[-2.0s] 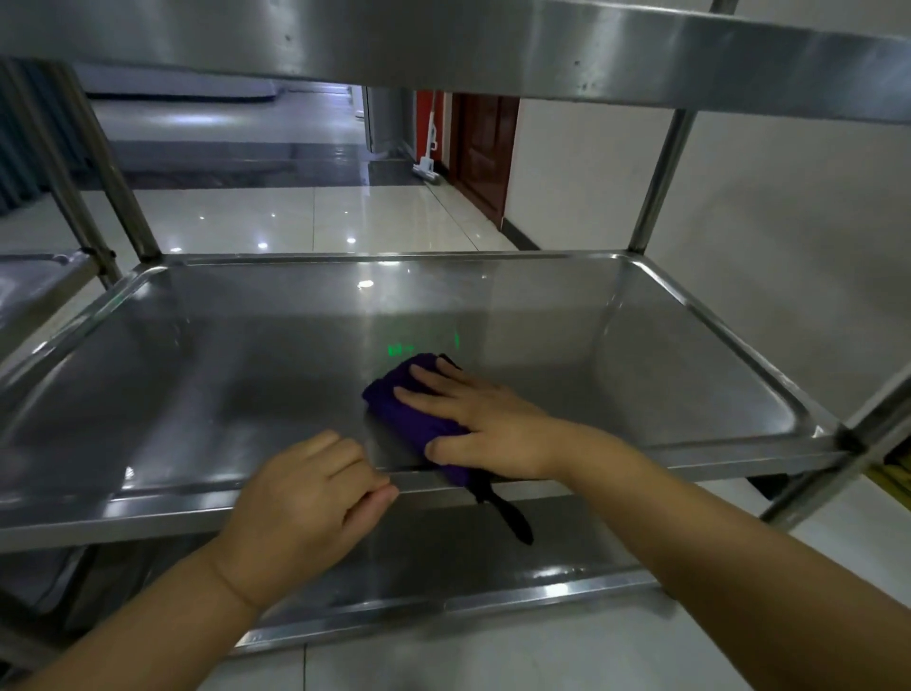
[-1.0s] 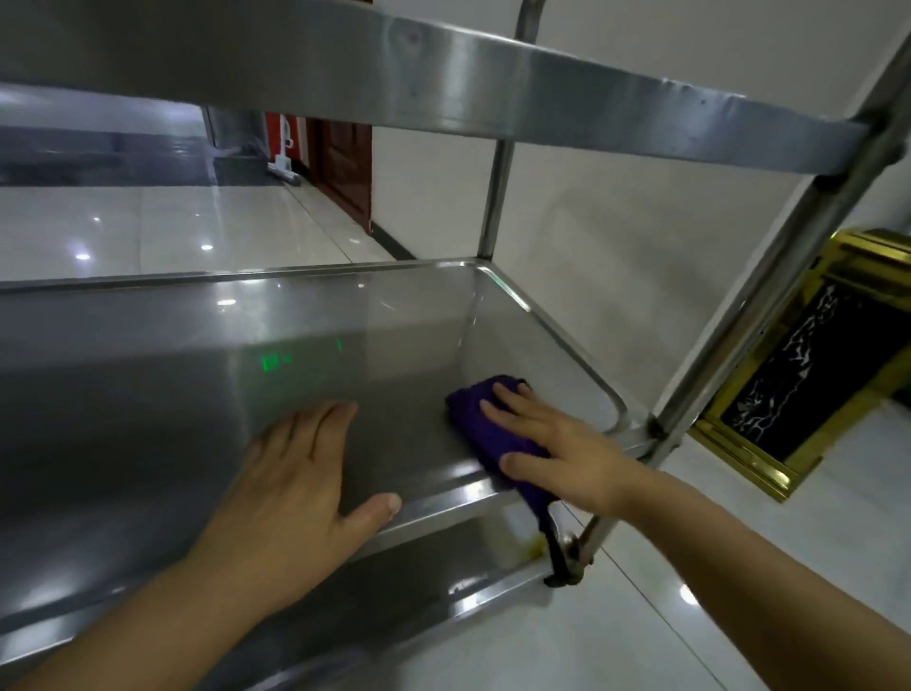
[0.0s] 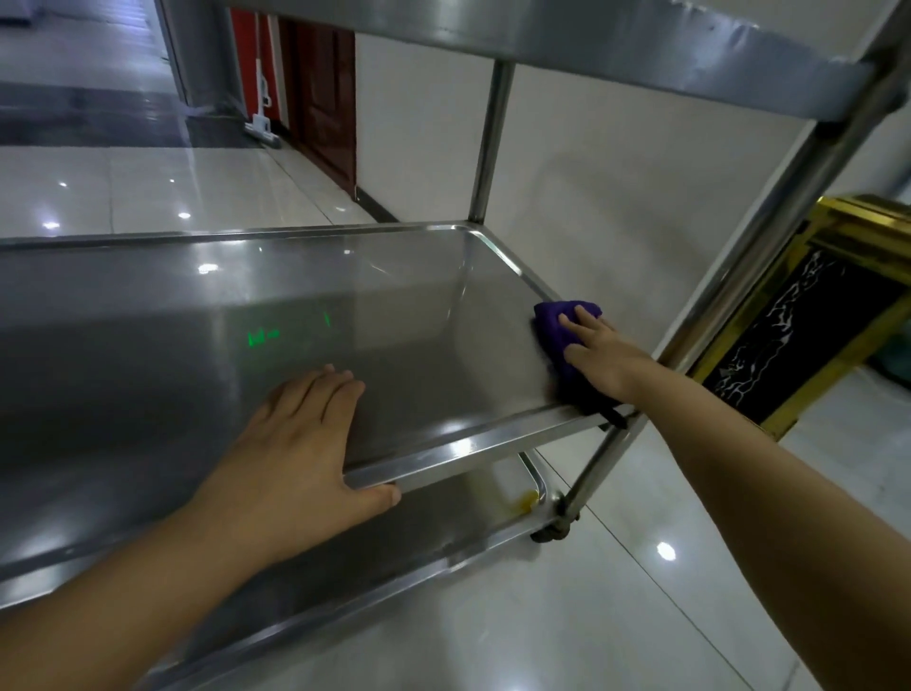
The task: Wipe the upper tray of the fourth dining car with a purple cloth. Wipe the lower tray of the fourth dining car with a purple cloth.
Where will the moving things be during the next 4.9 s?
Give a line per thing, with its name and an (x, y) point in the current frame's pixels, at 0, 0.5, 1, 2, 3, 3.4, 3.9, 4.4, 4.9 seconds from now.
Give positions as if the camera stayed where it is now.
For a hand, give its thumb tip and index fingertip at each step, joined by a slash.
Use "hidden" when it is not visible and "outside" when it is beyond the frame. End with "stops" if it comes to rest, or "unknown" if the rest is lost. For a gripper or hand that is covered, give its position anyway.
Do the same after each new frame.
purple cloth: (567, 335) (589, 404) (439, 433) outside (366, 458) (553, 485) (508, 521) (511, 503) (466, 410)
left hand: (398, 488)/(368, 354) (378, 500)/(346, 446) (89, 630)/(116, 562) unknown
right hand: (565, 354)/(555, 346) (595, 461)/(572, 367) (428, 508)/(433, 423) outside (378, 516)/(369, 444) (538, 513)/(563, 474) (494, 562)/(505, 511) (495, 516)/(508, 473) (456, 424)/(460, 390)

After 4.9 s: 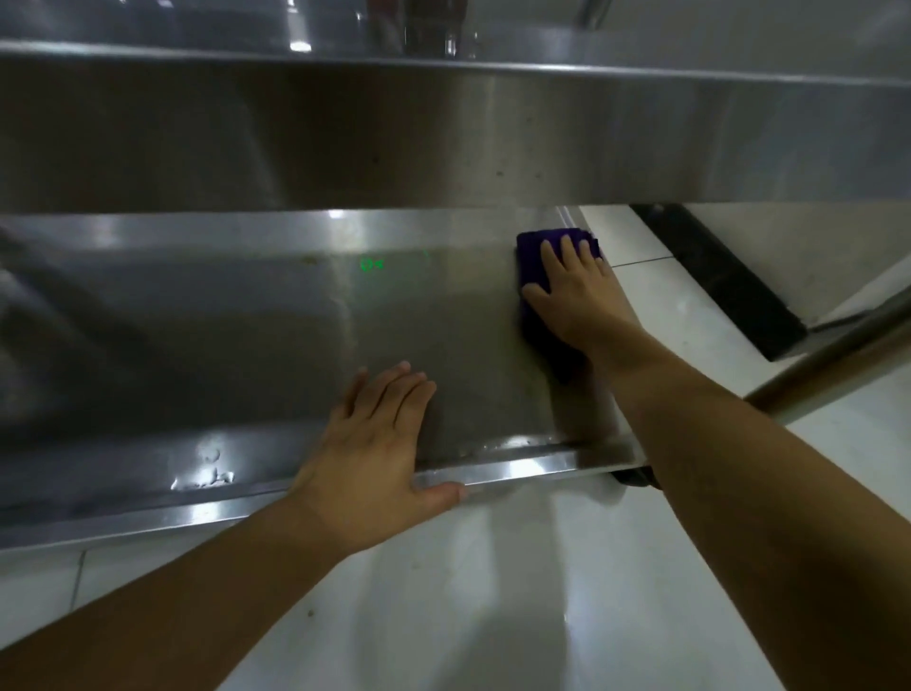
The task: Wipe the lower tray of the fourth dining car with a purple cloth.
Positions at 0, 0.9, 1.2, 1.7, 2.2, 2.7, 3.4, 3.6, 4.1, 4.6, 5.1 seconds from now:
purple cloth: (552, 268) (493, 267) (462, 408) (442, 241) (347, 395) (354, 287) (307, 247) (280, 296) (236, 342) (181, 422) (187, 273)
left hand: (461, 485)/(418, 394) (458, 484)/(416, 388) (454, 485)/(409, 386) (284, 511)/(265, 440) (285, 511)/(254, 402) (288, 508)/(256, 397) (131, 538)/(123, 459) (117, 535)/(114, 499) (105, 530)/(115, 520) outside/(9, 533) outside
right hand: (530, 285)/(548, 236) (478, 287)/(487, 237) (469, 457)/(450, 378) (424, 255)/(434, 211) (352, 434)/(337, 362) (347, 308)/(345, 258) (303, 265)/(294, 223) (292, 316)/(268, 268) (257, 364)/(222, 311) (195, 466)/(168, 388) (194, 290)/(194, 261)

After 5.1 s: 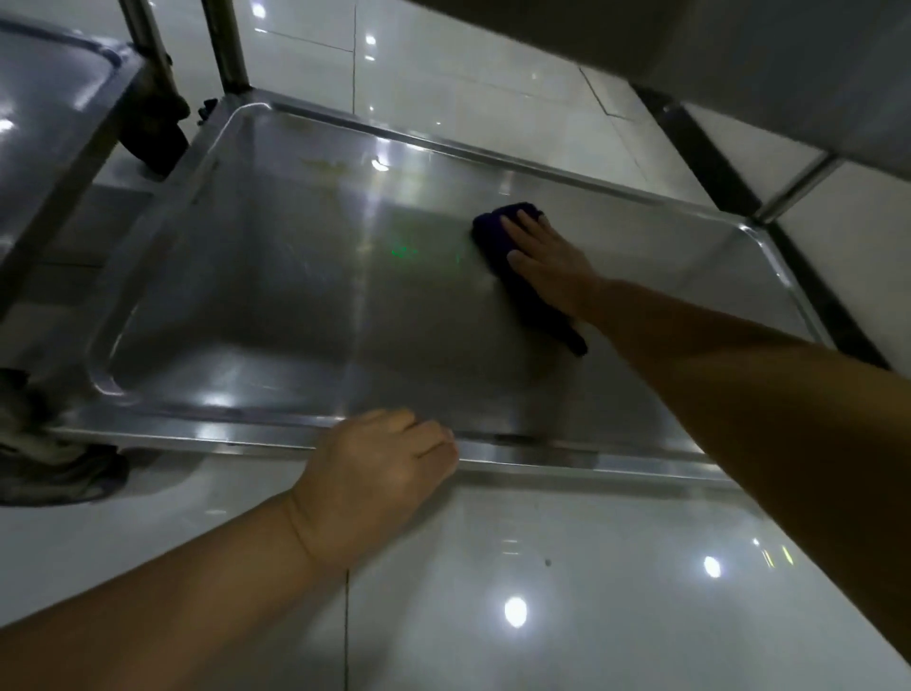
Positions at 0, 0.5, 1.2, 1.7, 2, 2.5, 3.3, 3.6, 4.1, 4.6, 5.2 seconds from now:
purple cloth: (507, 244) (479, 406) (409, 375) (409, 217) (345, 351) (354, 201) (283, 200) (250, 243) (219, 189) (121, 344) (201, 197)
left hand: (443, 439)/(440, 456) (393, 446)/(402, 446) (298, 433)/(310, 423) (294, 433)/(307, 423) (280, 444)/(285, 432) (146, 425)/(165, 408) (143, 427)/(160, 414) (141, 423)/(159, 410) (132, 429)/(150, 416) stops
right hand: (518, 261)/(507, 233) (505, 445)/(470, 395) (426, 404)/(406, 348) (420, 240)/(417, 238) (363, 381)/(334, 321) (363, 227)/(355, 216) (313, 244)/(321, 246) (265, 269)/(242, 218) (240, 207)/(218, 161) (151, 384)/(108, 335) (209, 248)/(213, 237)

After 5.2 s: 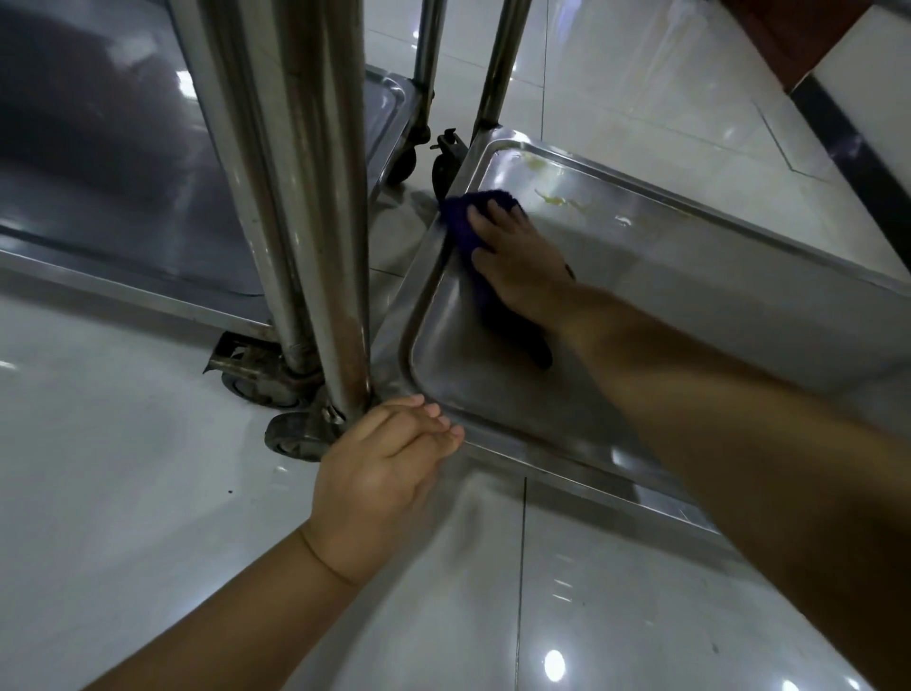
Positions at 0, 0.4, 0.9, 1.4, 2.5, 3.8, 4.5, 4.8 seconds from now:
purple cloth: (478, 229) (439, 379) (775, 520) (466, 416) (614, 454) (450, 286) (711, 330) (476, 231)
left hand: (443, 429)/(452, 421) (381, 458)/(385, 446) (502, 480)/(510, 461) (319, 487)/(357, 454) (446, 459)/(465, 428) (434, 452)/(460, 418) (513, 445)/(517, 422) (510, 448)/(517, 422)
right hand: (477, 275)/(471, 263) (432, 398)/(416, 342) (819, 574)/(768, 498) (420, 453)/(441, 363) (595, 502)/(598, 428) (418, 297)/(437, 239) (688, 322)/(720, 291) (458, 242)/(474, 196)

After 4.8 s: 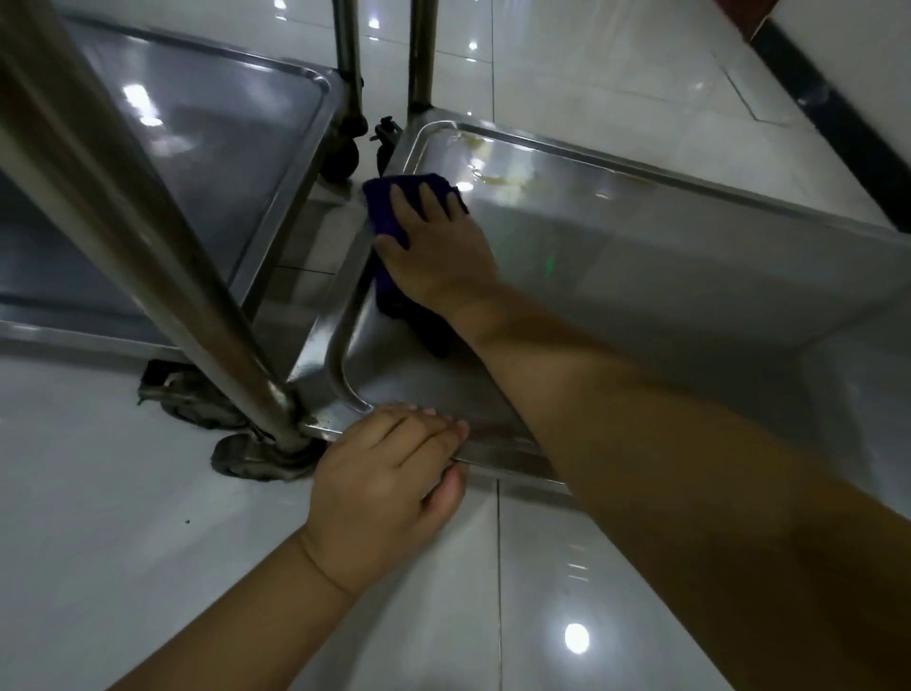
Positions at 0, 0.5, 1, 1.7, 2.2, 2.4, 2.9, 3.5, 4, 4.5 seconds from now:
purple cloth: (407, 221) (682, 268) outside (787, 333) outside (725, 348) (829, 395) (800, 458) (758, 491) outside
left hand: (452, 446)/(458, 418) (641, 461)/(608, 428) (696, 469)/(656, 433) (709, 503)/(660, 488) (680, 506)/(655, 486) (631, 514)/(608, 487) (655, 556)/(616, 503) (586, 574)/(570, 521) (698, 598)/(662, 560) (897, 599)/(845, 570)
right hand: (388, 235)/(402, 184) (669, 269)/(681, 231) outside (784, 350)/(793, 299) (889, 401)/outside (697, 363)/(720, 310) (819, 410)/(834, 355) (797, 496)/(778, 416) (750, 588)/(763, 493) outside

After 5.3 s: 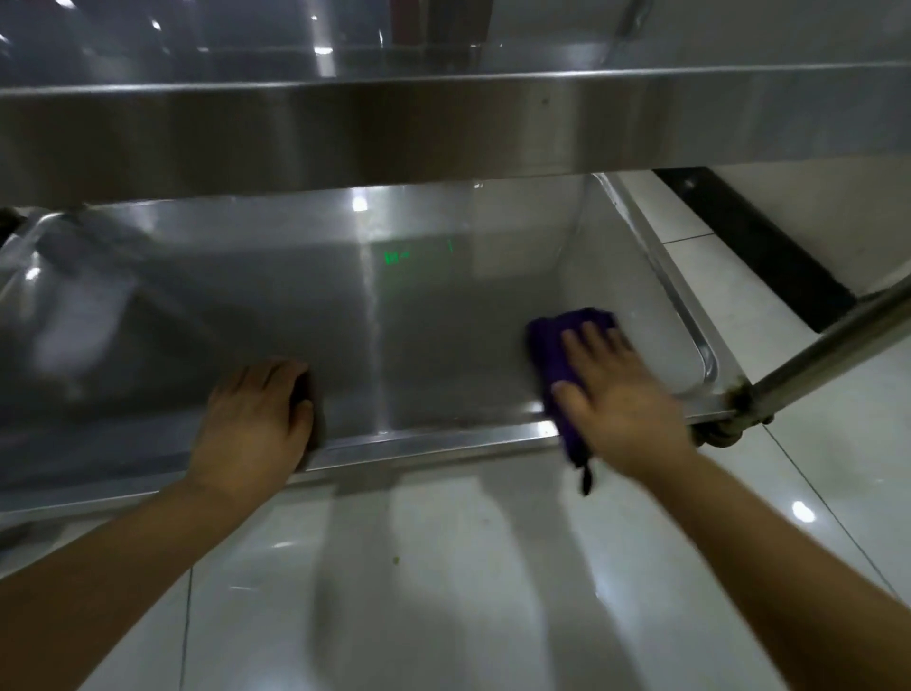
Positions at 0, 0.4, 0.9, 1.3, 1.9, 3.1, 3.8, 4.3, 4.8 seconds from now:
purple cloth: (571, 360) (483, 307) (571, 277) (497, 251) (504, 231) (673, 418) (274, 438) outside outside
left hand: (300, 399)/(294, 382) (297, 398)/(296, 383) (299, 392)/(293, 389) (329, 395)/(323, 386) (327, 391)/(321, 383) (329, 405)/(313, 412) outside outside unknown
right hand: (558, 379)/(571, 336) (455, 327)/(475, 276) (552, 293)/(566, 258) (473, 260)/(493, 222) (489, 241)/(502, 209) (661, 473)/(677, 377) (340, 512)/(299, 446) outside outside

